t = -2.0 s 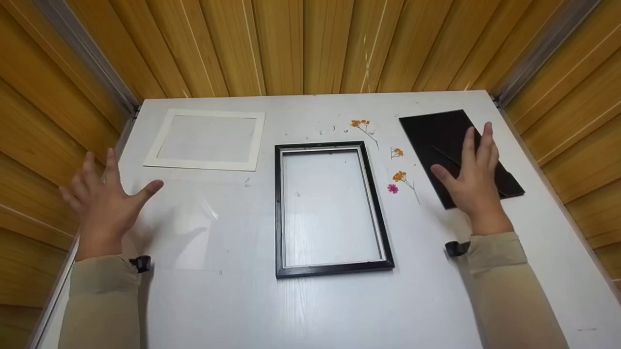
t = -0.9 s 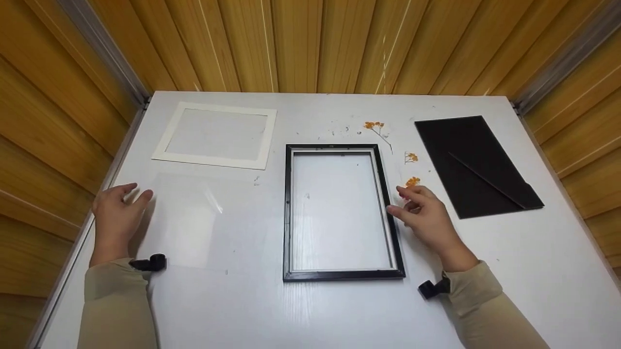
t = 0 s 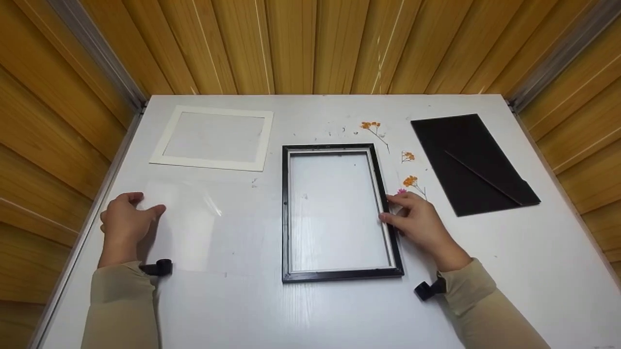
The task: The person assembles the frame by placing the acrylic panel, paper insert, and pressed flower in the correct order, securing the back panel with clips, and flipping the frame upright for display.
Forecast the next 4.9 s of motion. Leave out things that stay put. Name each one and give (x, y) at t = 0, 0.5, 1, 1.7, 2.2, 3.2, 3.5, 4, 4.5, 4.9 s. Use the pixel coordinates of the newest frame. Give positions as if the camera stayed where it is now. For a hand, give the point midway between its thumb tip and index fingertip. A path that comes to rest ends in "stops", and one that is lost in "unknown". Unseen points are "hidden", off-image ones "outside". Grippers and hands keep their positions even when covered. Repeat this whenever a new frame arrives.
black picture frame: (336, 208) (336, 208) (335, 207) (334, 205) (333, 204) (324, 193) stops
clear acrylic panel: (200, 224) (194, 210) (191, 174) (192, 142) (212, 149) (239, 146) (270, 165) (302, 184) stops
left hand: (154, 204) (126, 191) (120, 185) (132, 179) (157, 174) (190, 177) (213, 181) (238, 188) (242, 191) (242, 192)
right hand: (388, 209) (389, 209) (388, 207) (385, 205) (385, 204) (375, 194) stops

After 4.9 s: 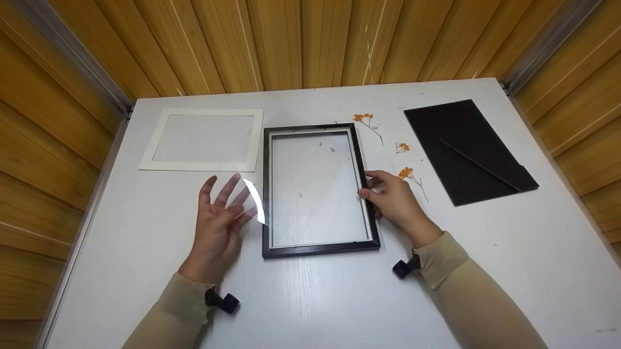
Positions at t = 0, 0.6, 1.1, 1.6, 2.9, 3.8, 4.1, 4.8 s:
clear acrylic panel: (299, 182) (296, 182) (308, 185) (308, 183) (314, 183) stops
left hand: (234, 194) (235, 201) (264, 208) (266, 207) (276, 211) (278, 218) (279, 222) (284, 226)

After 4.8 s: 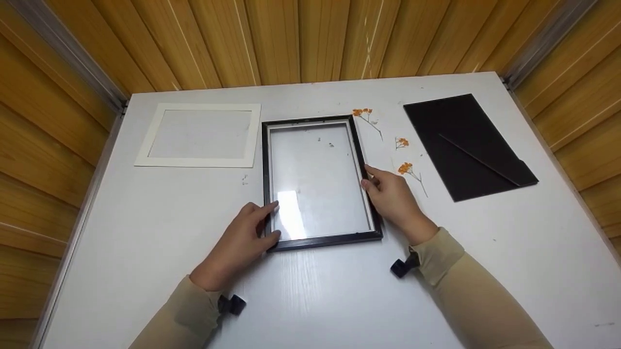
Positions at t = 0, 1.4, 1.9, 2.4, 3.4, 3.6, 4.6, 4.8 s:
white paper mat insert: (199, 134) (199, 134) (199, 134) (199, 134) (201, 134) (199, 134) (188, 122) (183, 116)
left hand: (283, 223) (262, 173) (274, 184) (262, 172) (163, 165) (159, 164) (146, 141) (147, 136)

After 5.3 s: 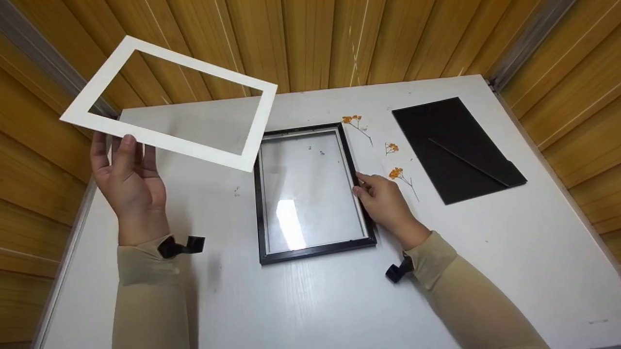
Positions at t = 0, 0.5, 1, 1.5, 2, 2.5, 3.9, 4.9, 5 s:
white paper mat insert: (173, 104) (241, 121) (284, 161) (301, 178) (304, 185) stops
left hand: (122, 134) (181, 133) (230, 150) (249, 160) (260, 165) (265, 173) (263, 181) stops
right hand: (359, 185) (362, 188) (362, 193) (363, 193) (362, 192) (360, 193) (401, 171) (435, 196) (436, 195)

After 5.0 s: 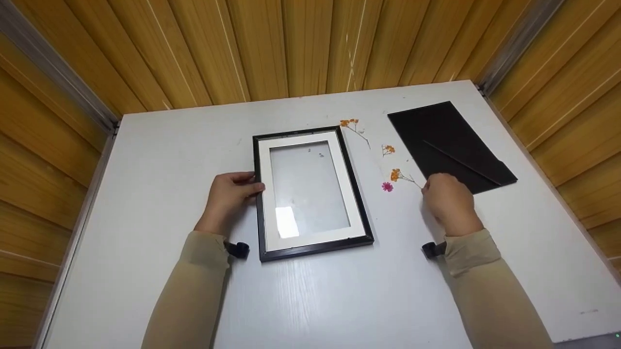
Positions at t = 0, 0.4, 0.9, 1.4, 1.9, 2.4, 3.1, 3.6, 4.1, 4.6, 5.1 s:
orange pressed flower sprig: (401, 176) (401, 157) (353, 150) (298, 146) (285, 150) (284, 156) stops
right hand: (431, 194) (429, 183) (383, 169) (333, 161) (320, 159) (316, 164) (321, 148) (388, 152) (396, 188) stops

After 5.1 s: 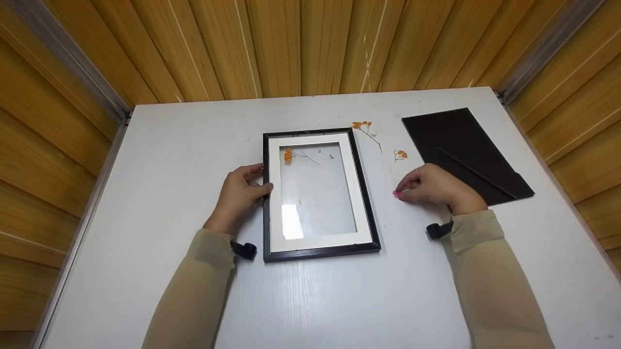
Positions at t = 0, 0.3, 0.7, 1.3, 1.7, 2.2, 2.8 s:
pink pressed flower: (396, 194) (395, 193) (386, 182) (349, 152) (328, 145) (323, 151) (325, 152)
right hand: (404, 200) (403, 199) (393, 188) (357, 160) (334, 150) stops

